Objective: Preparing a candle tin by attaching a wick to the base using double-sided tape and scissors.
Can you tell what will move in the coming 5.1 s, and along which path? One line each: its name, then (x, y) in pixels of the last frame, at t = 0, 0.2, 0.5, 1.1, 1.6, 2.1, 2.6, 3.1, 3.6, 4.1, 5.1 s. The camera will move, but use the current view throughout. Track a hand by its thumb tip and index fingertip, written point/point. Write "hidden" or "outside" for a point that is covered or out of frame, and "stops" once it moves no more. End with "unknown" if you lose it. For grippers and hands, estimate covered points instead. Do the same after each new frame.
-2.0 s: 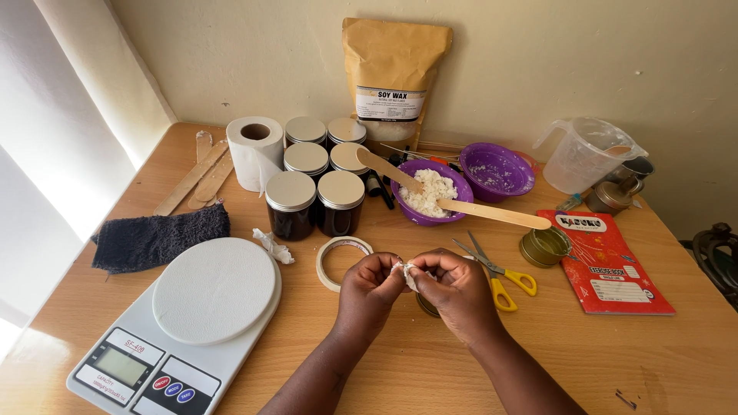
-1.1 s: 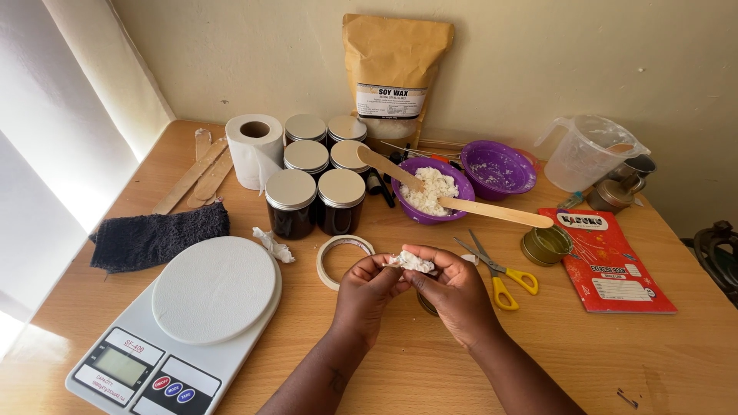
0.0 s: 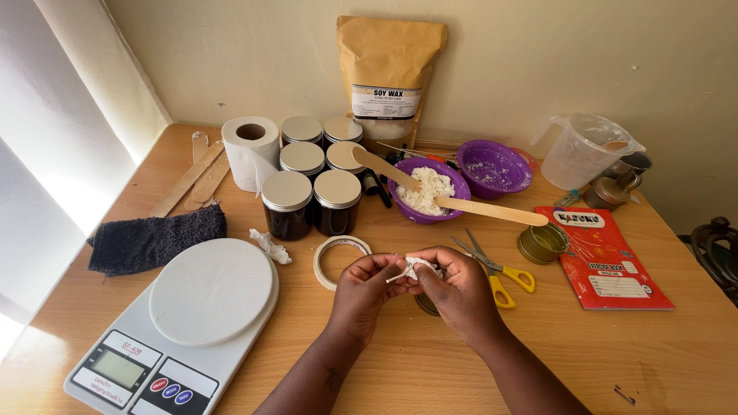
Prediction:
crumpled white tissue: (416, 267) (419, 266) (419, 266) (414, 267) (418, 267) (412, 267) (410, 268) (413, 270) (422, 271) (418, 266) (427, 252)
short wick with metal tab: (398, 277) (406, 268) (406, 274) (394, 291) (398, 294) (402, 290) (386, 281) (387, 282) (387, 274) (394, 261) (402, 260)
left hand: (403, 263)/(402, 264) (411, 269)/(406, 260) (414, 274)/(406, 259) (399, 269)/(399, 265) (405, 270)/(400, 270) (402, 270)/(398, 273) (399, 266)/(400, 267) stops
right hand: (416, 264)/(407, 258) (425, 260)/(415, 259) (421, 257)/(414, 254) (409, 271)/(409, 253) (414, 267)/(411, 257) (414, 264)/(411, 254) (413, 262)/(409, 253) (415, 262)/(412, 254) (424, 258)/(419, 254) (416, 257)/(419, 246) (414, 260)/(419, 238)

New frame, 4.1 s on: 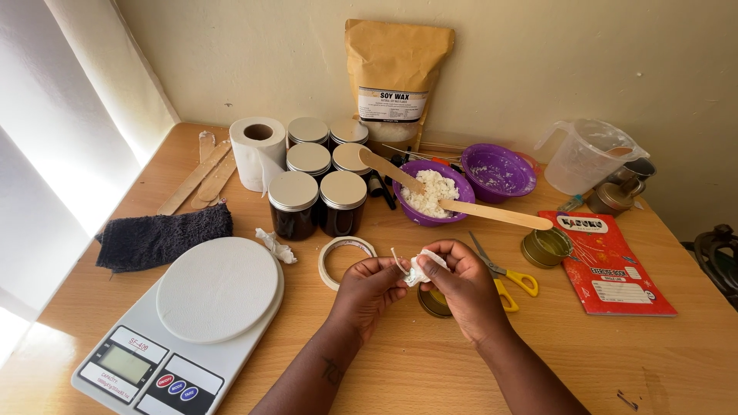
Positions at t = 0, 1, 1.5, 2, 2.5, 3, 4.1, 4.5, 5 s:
crumpled white tissue: (423, 267) (432, 254) (430, 260) (427, 266) (442, 251) (430, 255) (428, 255) (418, 258) (414, 264)
short wick with metal tab: (399, 263) (407, 262) (409, 269) (412, 277) (412, 276) (395, 265) (388, 255) stops
left hand: (408, 263)/(407, 265) (403, 265)/(404, 264) (409, 269)/(410, 269) (411, 276)/(410, 275) (415, 278)/(415, 275) (410, 268)/(408, 265) (395, 256)/(399, 263) (402, 265)/(404, 267) (402, 267)/(403, 268)
right hand: (421, 259)/(424, 248) (420, 261)/(424, 240) (415, 269)/(421, 244) (416, 269)/(416, 253) (429, 261)/(436, 240) (424, 256)/(427, 239) (427, 252)/(436, 240) (408, 272)/(413, 245) (408, 272)/(407, 254)

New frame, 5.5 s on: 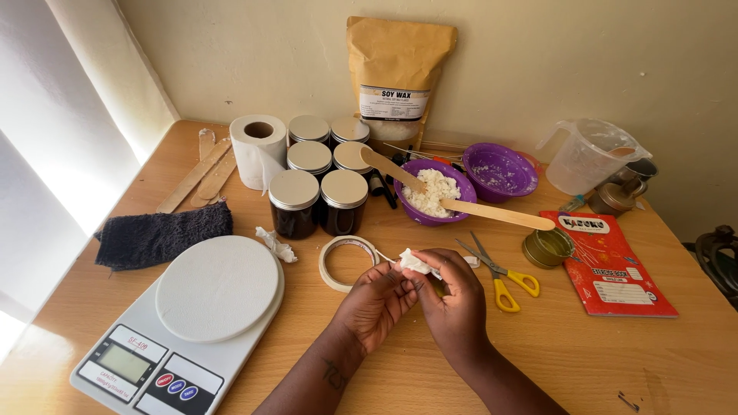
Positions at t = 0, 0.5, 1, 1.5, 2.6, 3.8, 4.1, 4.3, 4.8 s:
crumpled white tissue: (416, 264) (409, 269) (407, 269) (405, 275) (418, 259) (418, 263) (403, 264) (410, 267) (411, 269)
left hand: (404, 265)/(404, 268) (401, 267)/(405, 269) (399, 271)/(398, 275) (400, 271)/(400, 275) (384, 254)/(392, 264) (400, 265)/(405, 267) stops
right hand: (409, 272)/(411, 253) (407, 273)/(408, 262) (406, 276)/(402, 262) (412, 281)/(405, 270) (435, 253)/(426, 253) (416, 271)/(417, 256) (409, 277)/(405, 263) (407, 276)/(408, 255) (410, 275)/(410, 260)

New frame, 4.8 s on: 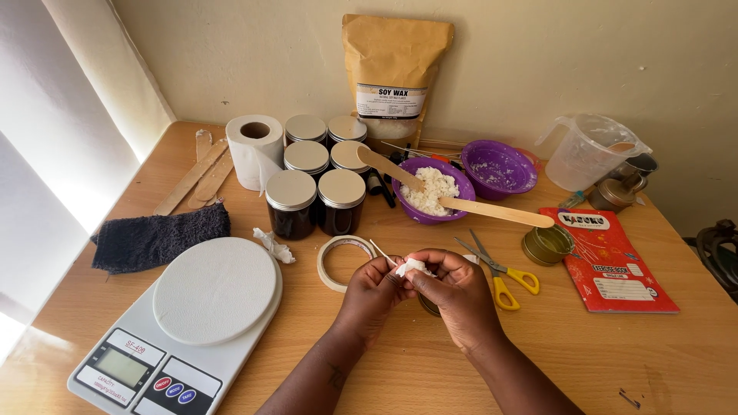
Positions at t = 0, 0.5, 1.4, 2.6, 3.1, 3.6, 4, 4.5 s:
crumpled white tissue: (412, 267) (418, 260) (363, 320) hidden hidden hidden hidden hidden
short wick with metal tab: (383, 254) (387, 253) (323, 235) (293, 246) stops
red double-sided tape roll: (532, 158) (532, 158) (532, 158) (532, 158) (532, 158) (520, 159) (515, 160) (525, 178)
left hand: (405, 267)/(408, 271) (406, 264)/(412, 272) (326, 241)/(332, 231) (373, 250)/(374, 231) (397, 294)/(407, 281) (379, 309)/(383, 295) (366, 315)/(371, 302) (364, 308)/(371, 296)
right hand: (411, 273)/(411, 258) (421, 264)/(419, 250) (368, 314)/(364, 292) (400, 274)/(388, 270) (567, 156)/(557, 155) (510, 196)/(506, 194) (506, 177)/(493, 164) (538, 200)/(523, 175)

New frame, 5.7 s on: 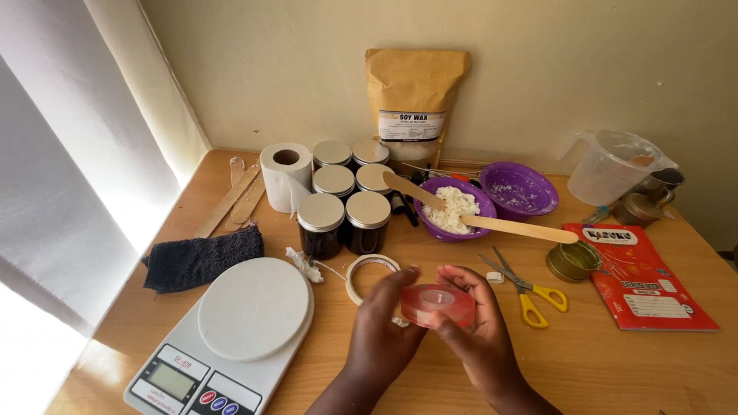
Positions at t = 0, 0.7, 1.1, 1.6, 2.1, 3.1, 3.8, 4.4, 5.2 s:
crumpled white tissue: (400, 322) (400, 322) (400, 322) (400, 322) (389, 343) (439, 293) (397, 305) (423, 301) (444, 326)
red double-sided tape roll: (437, 305) (465, 303) (439, 343) (395, 403) stops
white tape roll: (374, 280) (374, 280) (374, 280) (374, 280) (374, 280) (374, 280) (369, 283) (364, 282) (366, 255)
round gold candle tin: (470, 310) (470, 310) (470, 310) (470, 310) (470, 310) (470, 310) (470, 310) (484, 304) (496, 302)
left hand: (435, 311)/(418, 274) (439, 325)/(423, 291) (362, 298)/(389, 242) (271, 264)/(352, 235) (282, 265)/(371, 241) (402, 304)/(467, 321) (379, 312)/(387, 307) (372, 309)/(375, 307) (362, 276)/(364, 264)
right hand: (437, 317)/(447, 271) (508, 285)/(450, 270) (469, 317)/(424, 292) outside/(376, 375) (397, 352)/(377, 351) (457, 317)/(436, 284) (406, 330)/(390, 309) (434, 315)/(419, 302) (463, 341)/(442, 337)

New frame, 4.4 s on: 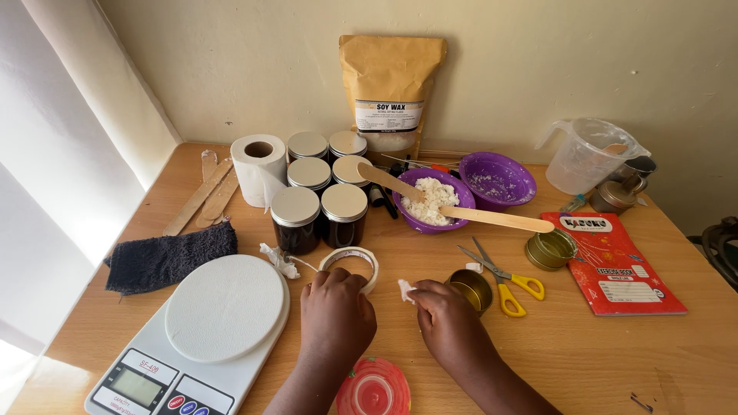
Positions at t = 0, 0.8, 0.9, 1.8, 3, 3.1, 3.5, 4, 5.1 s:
crumpled white tissue: (407, 290) (430, 314) (425, 314) (403, 281) hidden hidden hidden (330, 315) (330, 315)
red double-sided tape roll: (374, 392) (374, 392) (374, 392) (374, 392) (369, 401) (368, 396) (406, 351) (404, 291) (408, 291)
white tape roll: (348, 273) (348, 246) (344, 241) (338, 238) (365, 271) (363, 275) stops
left hand: (357, 300)/(360, 298) (345, 267)/(347, 255) (339, 261)/(343, 251) (338, 264)/(340, 251) (352, 308)/(372, 297) (350, 311)/(367, 304) (380, 272)/(388, 264) (376, 271)/(397, 266) (414, 303)/(393, 253)
right hand: (420, 303)/(404, 291) (450, 328)/(429, 325) (437, 332)/(419, 315) (420, 296)/(402, 293) outside/(339, 383) (370, 414)/(348, 377) (382, 398)/(379, 325) (420, 295)/(423, 252) (418, 307)/(430, 283)

